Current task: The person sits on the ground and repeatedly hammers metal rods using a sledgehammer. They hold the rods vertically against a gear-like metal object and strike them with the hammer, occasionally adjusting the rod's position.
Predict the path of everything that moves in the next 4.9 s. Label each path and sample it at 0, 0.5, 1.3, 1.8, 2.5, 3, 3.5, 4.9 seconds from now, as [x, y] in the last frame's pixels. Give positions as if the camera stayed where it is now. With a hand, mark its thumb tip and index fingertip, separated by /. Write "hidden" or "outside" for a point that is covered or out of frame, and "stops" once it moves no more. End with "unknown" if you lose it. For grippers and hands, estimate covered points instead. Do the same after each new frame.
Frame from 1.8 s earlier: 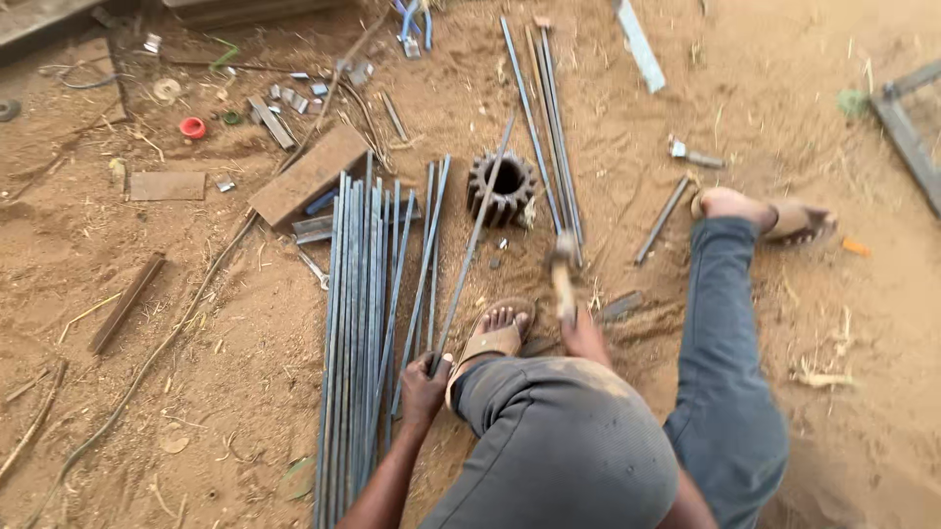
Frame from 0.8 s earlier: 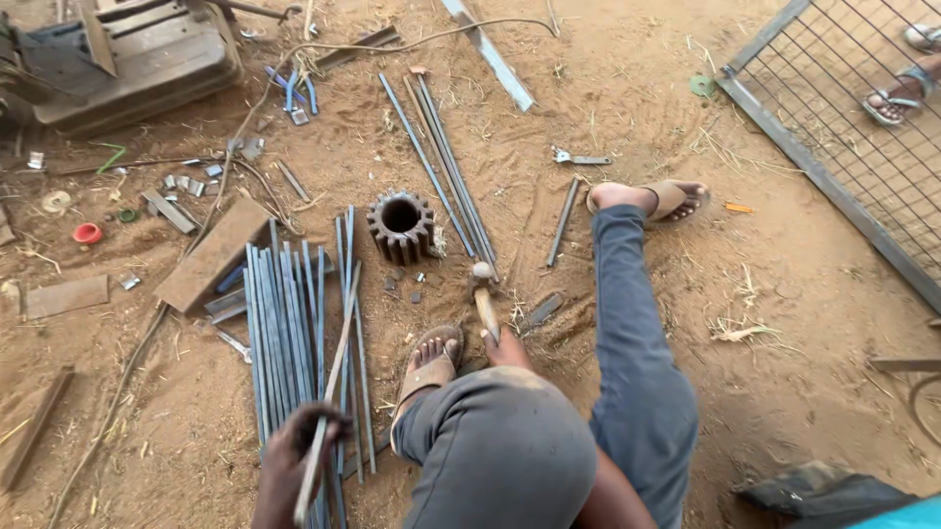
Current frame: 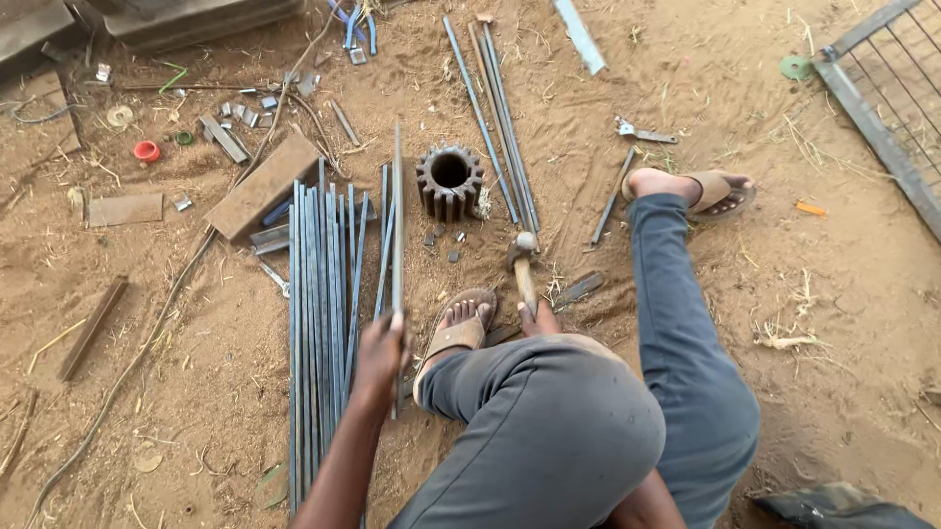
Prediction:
wooden-handled sledgehammer: [523, 273] [520, 280] [519, 279] [519, 280] [516, 277] [515, 164] [497, 172] [490, 214]
thin steel rod: [397, 264] [440, 147] [435, 138] [435, 144] [448, 155] [453, 160] [445, 160] [443, 167]
left hand: [399, 326]/[412, 317] [436, 168]/[461, 160] [437, 161]/[452, 158] [436, 165]/[455, 163] [453, 250]/[460, 258] [454, 263]/[457, 270] [450, 269]/[453, 277] [445, 267]/[449, 276]
right hand: [518, 310]/[524, 314] [518, 311]/[524, 317] [517, 313]/[518, 319] [516, 314]/[520, 320] [513, 307]/[515, 319] [499, 205]/[502, 208] [499, 195]/[495, 203] [489, 231]/[492, 245]

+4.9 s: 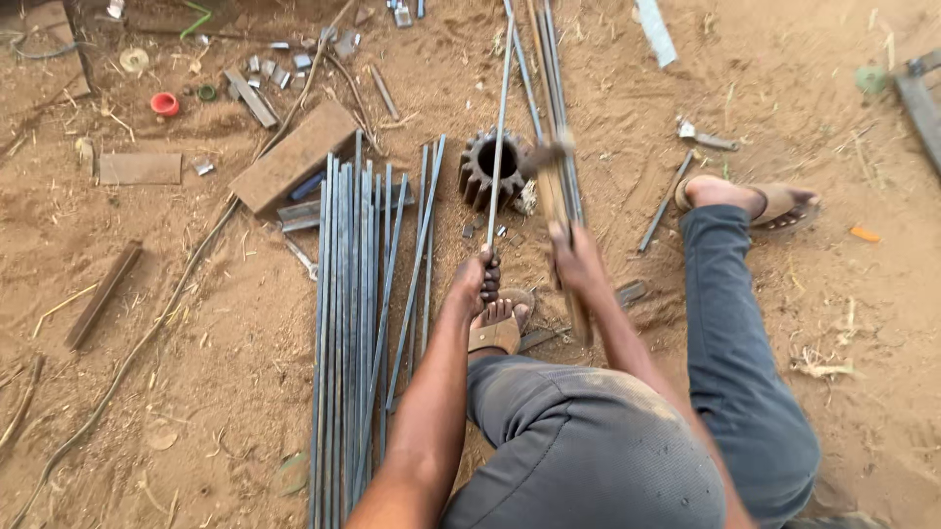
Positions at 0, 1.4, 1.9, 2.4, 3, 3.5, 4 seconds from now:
wooden-handled sledgehammer: [554, 206] [570, 275] [566, 271] [545, 160] [528, 163] [527, 161] [562, 267]
thin steel rod: [500, 140] [517, 108] [507, 126] [508, 133] [500, 165] [483, 237] [507, 151]
left hand: [487, 253]/[493, 265] [496, 114]/[526, 139] [497, 238]/[500, 239] [491, 259]/[491, 258] [475, 288]/[477, 286] [454, 347]/[453, 351] [495, 244]/[501, 244]
right hand: [551, 226]/[550, 241] [565, 310]/[566, 317] [562, 299]/[561, 311] [536, 196]/[545, 201] [526, 194]/[533, 199] [526, 190]/[533, 200] [560, 301]/[563, 308]

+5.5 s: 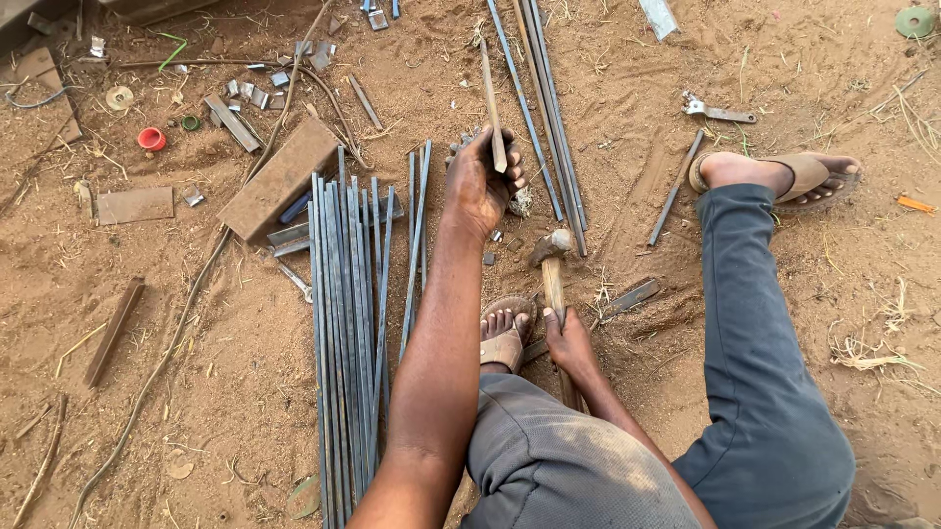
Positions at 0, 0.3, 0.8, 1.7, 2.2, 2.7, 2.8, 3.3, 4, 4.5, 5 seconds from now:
wooden-handled sledgehammer: [553, 282] [551, 281] [554, 216] [521, 142] [516, 132] [541, 207] [555, 247] [557, 276] stops
thin steel rod: [491, 106] [492, 139] [488, 147] [476, 228] [474, 245] [476, 217] [479, 193] [484, 127] [489, 99] [487, 99] [484, 89]
left hand: [489, 127]/[509, 138] [491, 188]/[508, 196] [482, 274]/[487, 275] [450, 364]/[449, 355] [447, 382]/[450, 385] [455, 348]/[460, 355] [462, 316]/[468, 320] [478, 160]/[504, 163] [484, 118]/[524, 118] [479, 115]/[524, 117] [470, 98]/[530, 102]
right hand: [550, 316]/[552, 325] [549, 317]/[551, 322] [547, 260]/[552, 254] [515, 188]/[530, 178] [510, 177]/[522, 180] [538, 235]/[542, 252] [550, 280]/[555, 289] [555, 311]/[565, 313] stops

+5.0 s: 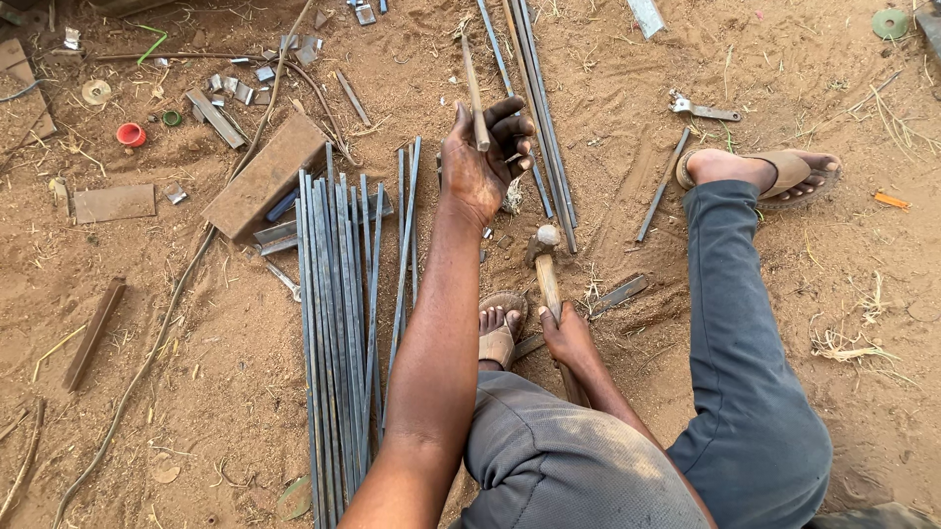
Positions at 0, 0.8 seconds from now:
left hand: [460, 102]/[520, 105] [457, 102]/[496, 139]

